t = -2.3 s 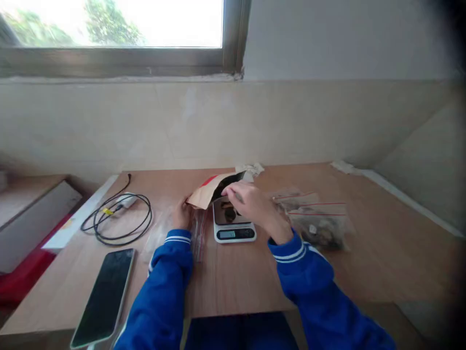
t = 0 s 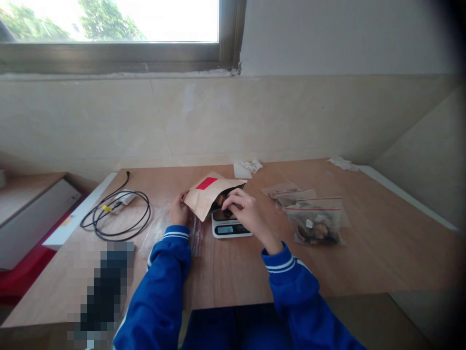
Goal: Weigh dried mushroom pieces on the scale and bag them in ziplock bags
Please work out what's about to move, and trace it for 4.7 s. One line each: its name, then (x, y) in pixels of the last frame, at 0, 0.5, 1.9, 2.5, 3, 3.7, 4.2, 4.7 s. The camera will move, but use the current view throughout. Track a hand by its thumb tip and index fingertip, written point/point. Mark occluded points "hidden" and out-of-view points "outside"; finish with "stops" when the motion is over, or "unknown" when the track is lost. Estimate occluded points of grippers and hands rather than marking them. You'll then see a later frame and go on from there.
brown paper pouch with red label: (210, 194) (210, 184) (212, 196) (211, 196) (209, 196) (209, 193) (202, 174) (201, 173)
right hand: (228, 203)/(225, 211) (252, 217)/(242, 214) unknown

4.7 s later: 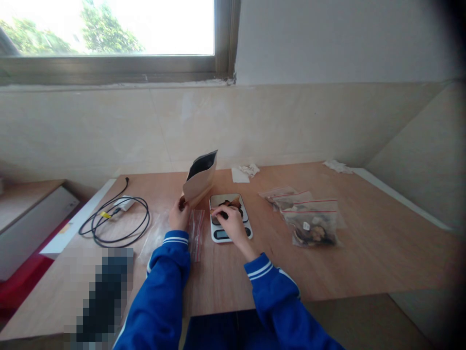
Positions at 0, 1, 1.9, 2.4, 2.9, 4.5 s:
right hand: (218, 214)/(212, 216) (250, 210)/(248, 208) (243, 213)/(245, 211) (244, 214)/(244, 210) (246, 216)/(245, 213) (240, 216)/(243, 209)

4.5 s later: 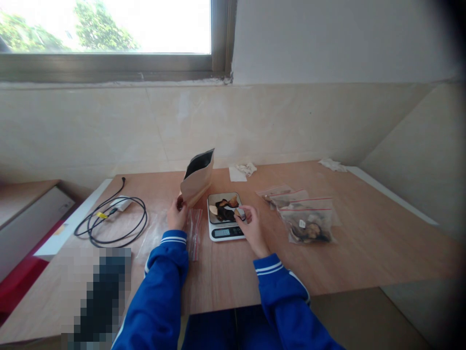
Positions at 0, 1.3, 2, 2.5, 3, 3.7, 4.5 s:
brown paper pouch with red label: (197, 178) (205, 183) (209, 199) (209, 198) (207, 198) (206, 193) (207, 193)
right hand: (237, 215)/(240, 208) (243, 208)/(237, 196) unknown

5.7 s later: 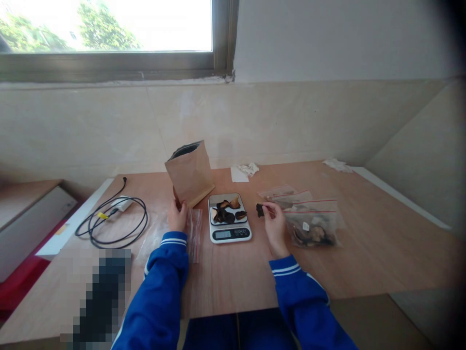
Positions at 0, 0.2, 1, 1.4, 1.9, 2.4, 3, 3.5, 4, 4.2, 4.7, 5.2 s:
dark dried mushroom piece: (260, 209) (258, 211) (254, 214) (256, 211) (231, 207) (231, 207) hidden hidden hidden hidden hidden hidden
small dried mushroom slice: hidden hidden hidden hidden hidden hidden (243, 214) (255, 211) (260, 212) (253, 207) (225, 196) (227, 197)
right hand: (265, 207)/(263, 205) (265, 208)/(262, 205) (256, 213)/(255, 209) (257, 212)/(255, 208) (239, 202)/(237, 197) (255, 209)/(250, 205) (251, 214)/(243, 215) (258, 214)/(254, 206) (256, 209)/(255, 210) (257, 206)/(255, 205) (225, 191)/(223, 189) (259, 201)/(255, 199)

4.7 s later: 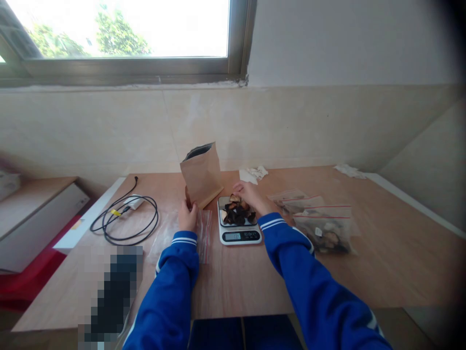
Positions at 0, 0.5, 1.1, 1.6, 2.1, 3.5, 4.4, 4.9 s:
clear ziplock bag: hidden hidden (186, 233) (186, 233) (180, 236) (215, 213) (219, 224) (217, 224)
left hand: (196, 203)/(193, 201) (194, 203)/(189, 198) (183, 205)/(184, 199) (189, 231)/(196, 226) (189, 244)/(191, 235) (200, 214)/(199, 210) (208, 222)/(205, 211) (205, 220)/(202, 211)
right hand: (234, 192)/(233, 190) (269, 204)/(265, 201) (270, 208)/(264, 207) (268, 208)/(261, 208) unknown

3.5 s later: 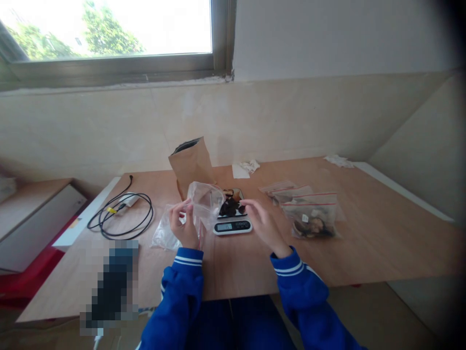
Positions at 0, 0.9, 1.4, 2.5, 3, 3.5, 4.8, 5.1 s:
clear ziplock bag: (205, 205) (209, 215) (208, 216) (207, 215) (207, 216) (208, 218) (206, 219) (203, 218)
handful of dried mushroom pieces: (232, 204) (232, 204) (232, 204) (229, 201) (231, 202) hidden (207, 197) (203, 200)
left hand: (190, 207)/(190, 203) (199, 214)/(196, 205) (196, 213)/(193, 204) (197, 214)/(193, 204) (196, 214)/(193, 204) (197, 214)/(194, 205) (193, 213)/(189, 205) (190, 213)/(187, 205)
right hand: (248, 208)/(240, 204) (222, 194)/(219, 190) (226, 213)/(222, 204) (230, 202)/(228, 189) (234, 200)/(230, 196) (216, 190)/(212, 184) (202, 202)/(198, 192) (197, 205)/(195, 194)

